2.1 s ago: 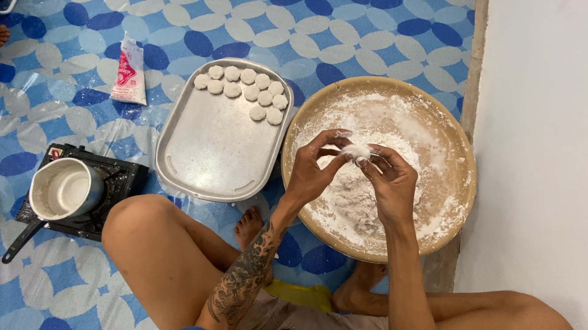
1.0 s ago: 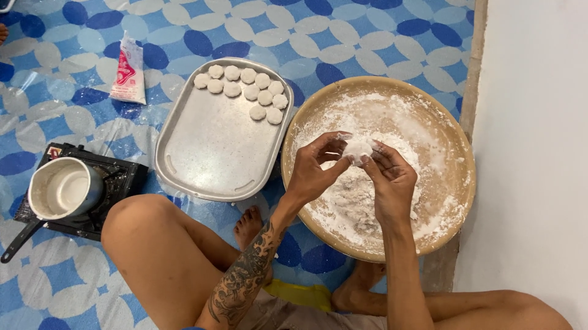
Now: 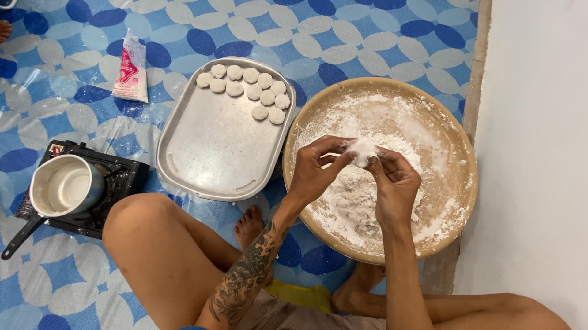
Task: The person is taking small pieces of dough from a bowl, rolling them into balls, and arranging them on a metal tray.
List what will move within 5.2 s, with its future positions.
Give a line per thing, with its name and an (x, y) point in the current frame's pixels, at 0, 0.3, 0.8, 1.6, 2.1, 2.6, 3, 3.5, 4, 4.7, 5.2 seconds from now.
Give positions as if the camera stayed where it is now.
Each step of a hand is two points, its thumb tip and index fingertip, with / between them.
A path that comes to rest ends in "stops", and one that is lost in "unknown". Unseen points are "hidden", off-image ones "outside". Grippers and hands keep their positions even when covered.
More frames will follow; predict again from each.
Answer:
left hand: (355, 154)/(354, 141) (357, 156)/(355, 141) (352, 154)/(351, 130) (352, 149)/(353, 138) (351, 152)/(347, 133) (356, 155)/(354, 140) (354, 154)/(350, 135) (356, 157)/(351, 136) (359, 155)/(360, 141) (361, 161)/(360, 138) (359, 158)/(355, 135)

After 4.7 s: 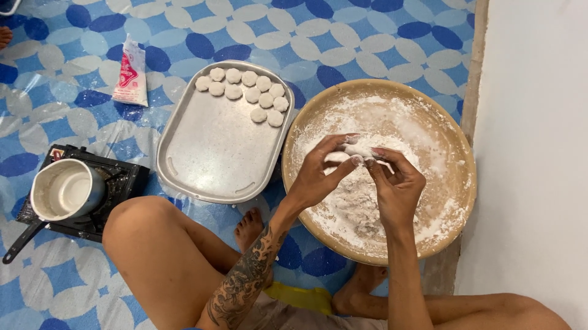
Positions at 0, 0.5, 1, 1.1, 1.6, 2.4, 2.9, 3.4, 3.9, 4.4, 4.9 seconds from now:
round white dough piece: (359, 151) (355, 150) (361, 154) (360, 150) (360, 150) (361, 156) (355, 152) (325, 142) (242, 114) (242, 110) (245, 109)
left hand: (358, 161)/(357, 138) (356, 158)/(352, 135) (354, 160)/(352, 140) (352, 156)/(350, 137) (352, 156)/(352, 140) (354, 165)/(354, 143) (350, 157)/(345, 142) (322, 149)/(317, 137) (244, 123)/(236, 107) (245, 118)/(237, 103) (248, 118)/(244, 100)
right hand: (366, 159)/(373, 150) (364, 160)/(366, 151) (364, 162)/(376, 147) (363, 160)/(375, 144) (362, 162)/(374, 141) (372, 157)/(382, 148) (359, 161)/(367, 147) (331, 147)/(338, 135) (259, 120)/(254, 103) (257, 123)/(261, 107) (255, 121)/(260, 108)

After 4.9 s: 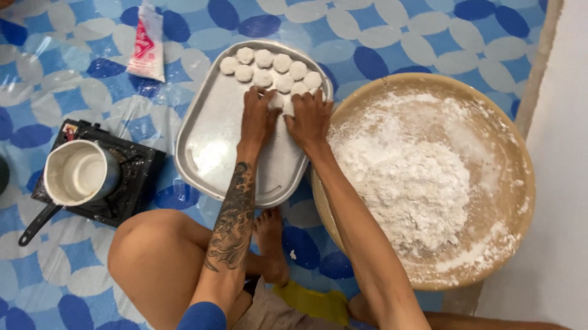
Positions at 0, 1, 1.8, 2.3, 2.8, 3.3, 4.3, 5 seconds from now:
left hand: (278, 112)/(275, 91) (392, 211)/(404, 190) (386, 203)/(394, 175) (372, 200)/(380, 179) (390, 209)/(382, 180) (384, 208)/(376, 181) (352, 175)/(351, 166) (354, 172)/(354, 164)
right hand: (287, 117)/(293, 102) (423, 194)/(416, 177) (399, 206)/(393, 187) (391, 202)/(384, 194) (407, 206)/(411, 194) (406, 203)/(401, 187) (383, 158)/(379, 146) (381, 145)/(380, 133)

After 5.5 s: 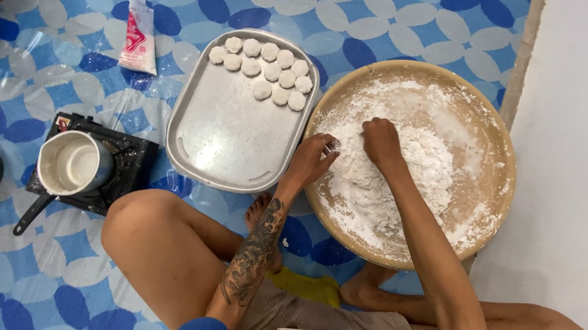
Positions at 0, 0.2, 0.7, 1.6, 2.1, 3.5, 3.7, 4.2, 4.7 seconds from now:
right hand: (365, 137)/(366, 133) (364, 137)/(369, 128) (367, 141)/(362, 138) (362, 135)/(366, 128) (372, 125)/(372, 112) (370, 133)/(374, 119) (368, 130)/(373, 115) (368, 136)/(367, 134) (371, 133)/(370, 125)

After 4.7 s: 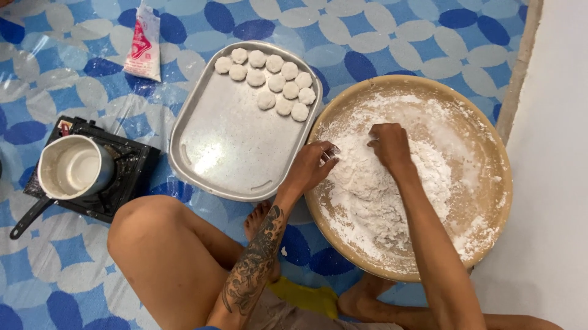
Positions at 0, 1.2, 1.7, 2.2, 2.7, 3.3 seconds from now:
small white dough lump: hidden hidden (375, 159) (385, 178) (387, 179) (378, 182)
left hand: (336, 163)/(337, 156) (332, 163)/(334, 157) (368, 166)/(370, 152) (377, 182)/(385, 173) (382, 187)/(381, 171) (378, 188)/(369, 181)
right hand: (371, 145)/(371, 136) (365, 147)/(364, 143) (376, 169)/(386, 152) (389, 181)/(389, 169) (390, 182)/(392, 171) (382, 185)/(376, 173)

